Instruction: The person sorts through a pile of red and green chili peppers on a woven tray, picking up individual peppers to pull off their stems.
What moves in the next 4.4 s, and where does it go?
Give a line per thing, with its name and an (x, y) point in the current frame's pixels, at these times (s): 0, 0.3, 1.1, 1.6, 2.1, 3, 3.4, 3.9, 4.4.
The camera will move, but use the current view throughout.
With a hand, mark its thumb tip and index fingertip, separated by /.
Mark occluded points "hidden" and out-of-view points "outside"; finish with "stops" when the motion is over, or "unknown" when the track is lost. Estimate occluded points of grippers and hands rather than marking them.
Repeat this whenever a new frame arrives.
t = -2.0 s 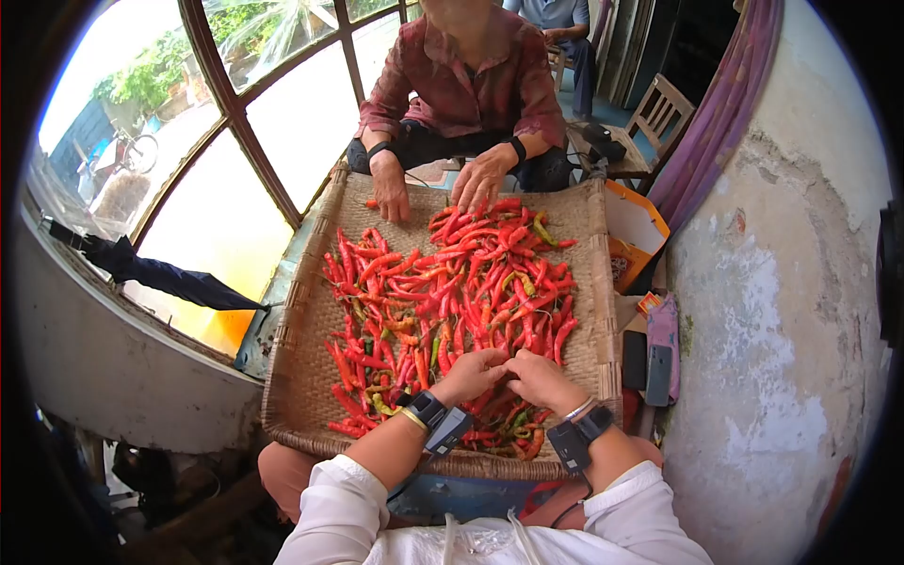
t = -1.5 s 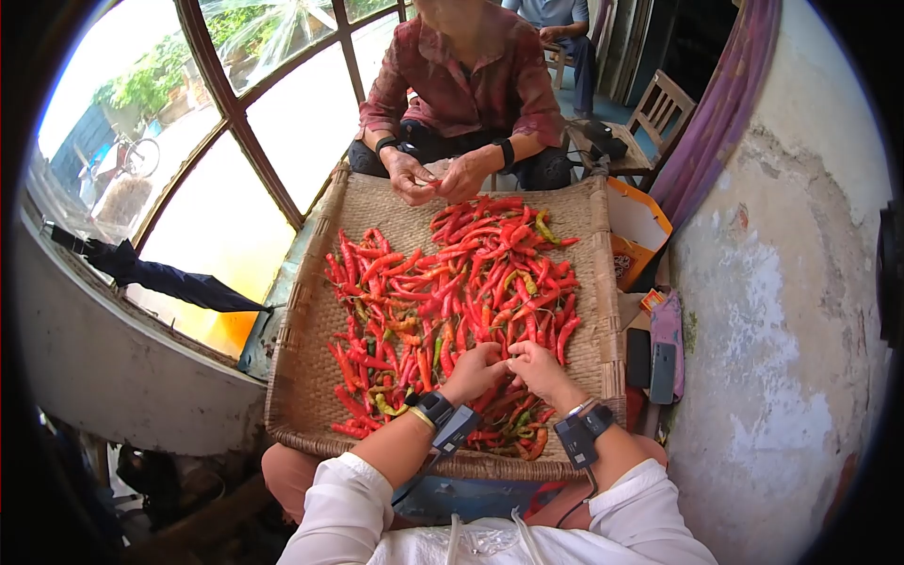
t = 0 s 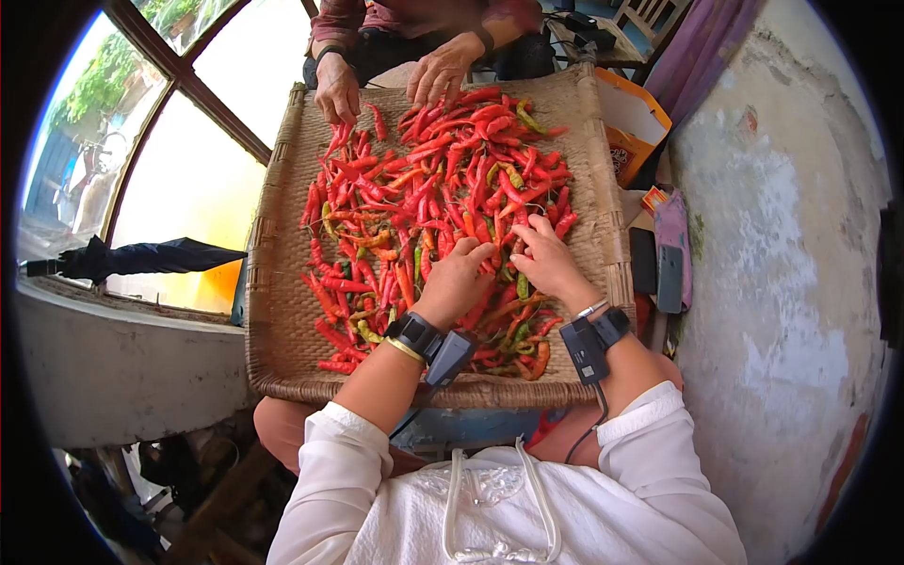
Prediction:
orange-red chili pepper: hidden hidden (512, 235) (510, 241) (515, 263) hidden hidden hidden hidden
red chili pepper: hidden hidden hidden hidden hidden hidden hidden (498, 265) (386, 209)
left hand: (492, 275)/(492, 247) (500, 293)/(503, 283) (386, 205)/(411, 204) (497, 267)/(492, 251) (505, 286)/(508, 282) (500, 268)/(498, 244) (487, 263)/(488, 249) (507, 281)/(509, 255) (366, 210)/(390, 202)
right hand: (515, 259)/(515, 230) (502, 262)/(505, 239) (511, 285)/(502, 268) (526, 276)/(534, 264) (515, 250)/(516, 256) (520, 323)/(518, 316) (522, 312)/(525, 306) (502, 278)/(506, 273) (536, 280)/(535, 262)

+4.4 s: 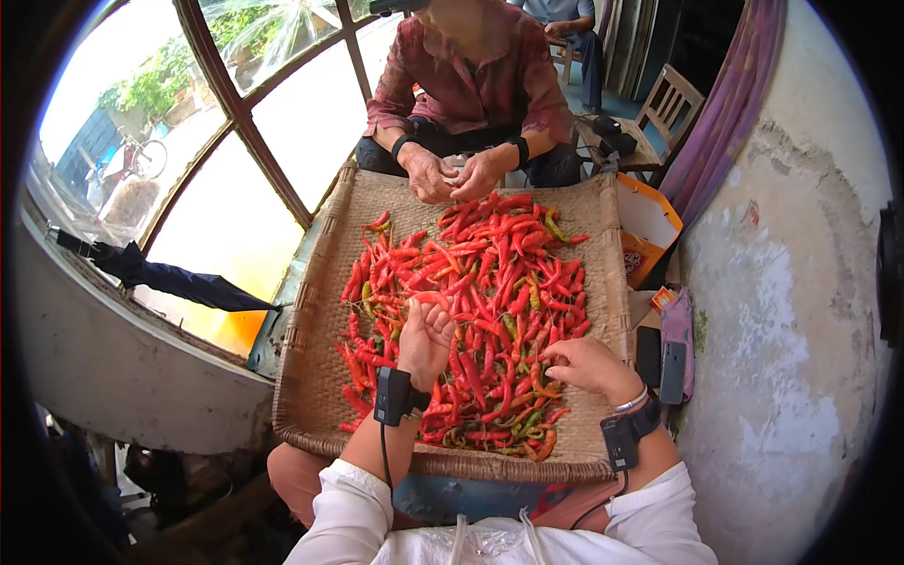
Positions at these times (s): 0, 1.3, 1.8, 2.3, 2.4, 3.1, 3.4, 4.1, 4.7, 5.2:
left hand: (411, 298)/(432, 294) (521, 363)/(523, 358) (433, 299)/(451, 295) (518, 391)/(517, 370) (517, 397)/(515, 376) (481, 322)/(489, 323) (513, 394)/(498, 388) (513, 385)/(512, 378) (523, 406)/(512, 418) (519, 387)/(505, 376)
right hand: (551, 373)/(551, 358) (522, 356)/(528, 356) (543, 355)/(545, 342) (558, 354)/(552, 342) (558, 355)/(555, 346) (541, 335)/(534, 335) (528, 373)/(533, 366) (527, 381)/(531, 370) (552, 368)/(549, 363) (581, 365)/(577, 366)

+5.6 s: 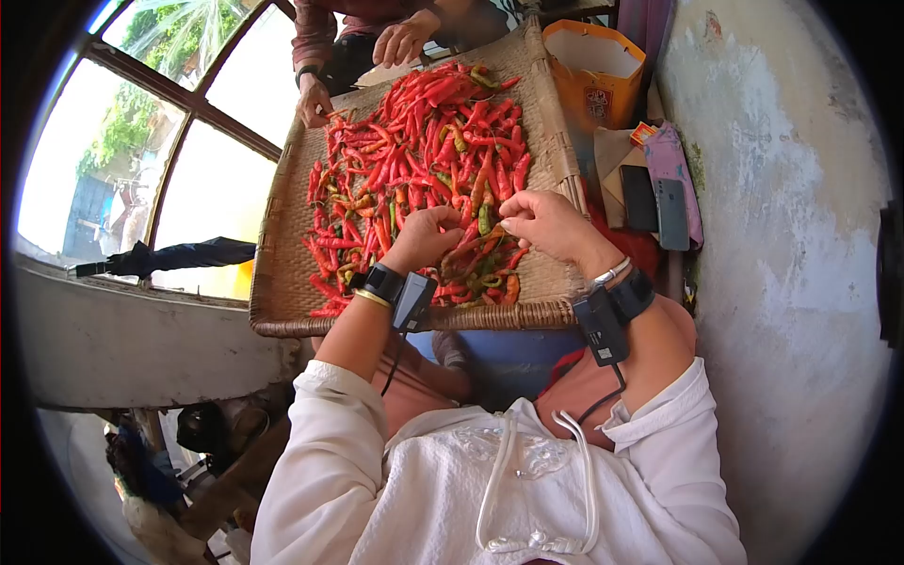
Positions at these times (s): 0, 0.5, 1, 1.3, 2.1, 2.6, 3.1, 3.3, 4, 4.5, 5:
left hand: (461, 234)/(458, 223) (449, 224)/(455, 215) (421, 227)/(428, 213) (427, 240)/(433, 228) (410, 204)/(408, 197) (422, 212)/(425, 202) (347, 164)/(361, 159) (414, 195)/(426, 196) (444, 236)/(433, 232) (385, 185)/(390, 192) (421, 210)/(411, 193)
right hand: (502, 224)/(505, 222) (465, 182)/(465, 187) (483, 150)/(474, 157) (475, 148)/(465, 156) (446, 161)/(441, 168) (428, 193)/(431, 200) (446, 172)/(447, 183) (439, 180)/(442, 189) (453, 153)/(450, 164) (447, 159)/(445, 168) (443, 175)/(441, 184)

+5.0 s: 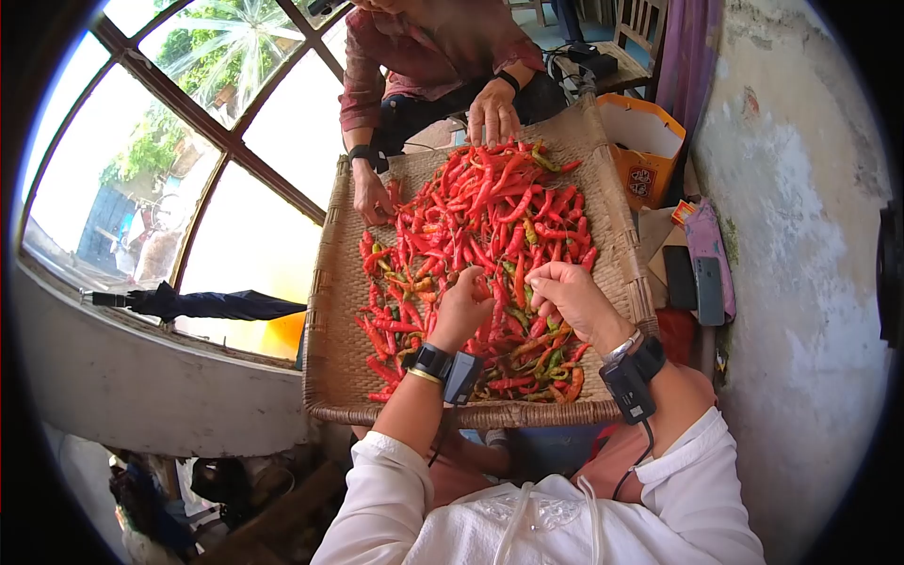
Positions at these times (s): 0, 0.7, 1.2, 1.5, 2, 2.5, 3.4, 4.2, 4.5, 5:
left hand: (491, 301)/(481, 283) (402, 253)/(410, 252) (521, 267)/(518, 258) (574, 258)/(580, 224) (566, 249)/(573, 232) (536, 289)/(544, 266) (525, 283)/(522, 266) (491, 263)/(482, 249) (521, 289)/(507, 261) (432, 252)/(441, 251)
right hand: (532, 278)/(528, 286) (515, 294)/(515, 305) (575, 241)/(569, 242) (608, 227)/(601, 225) (602, 232)/(595, 229) (592, 237)/(588, 236) (551, 260)/(550, 267) (548, 325)/(542, 313) (535, 321)/(541, 305) (553, 315)/(560, 303)

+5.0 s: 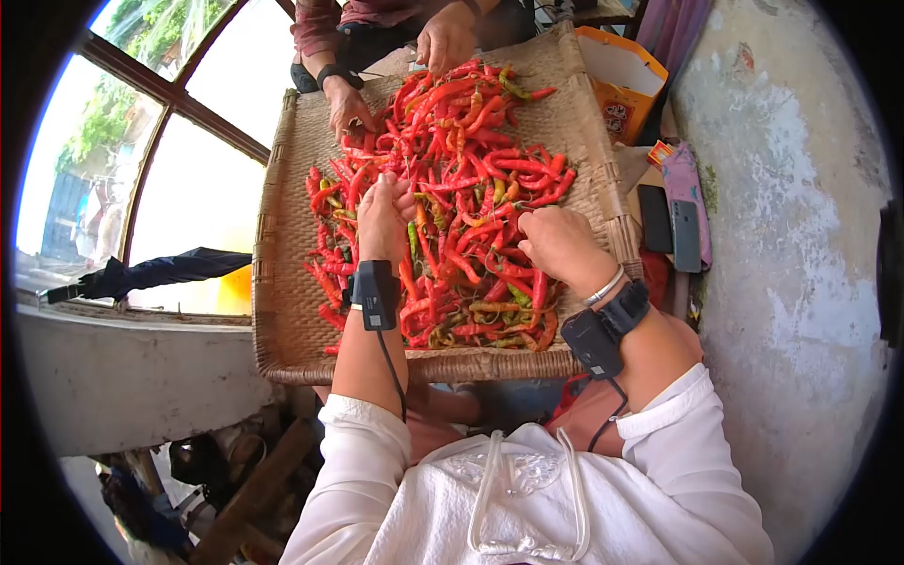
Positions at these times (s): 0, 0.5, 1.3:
left hand: (383, 177)/(394, 176) (487, 231)/(487, 224) (429, 176)/(439, 182)
right hand: (524, 246)/(531, 233) (523, 265)/(523, 249) (505, 236)/(502, 215)

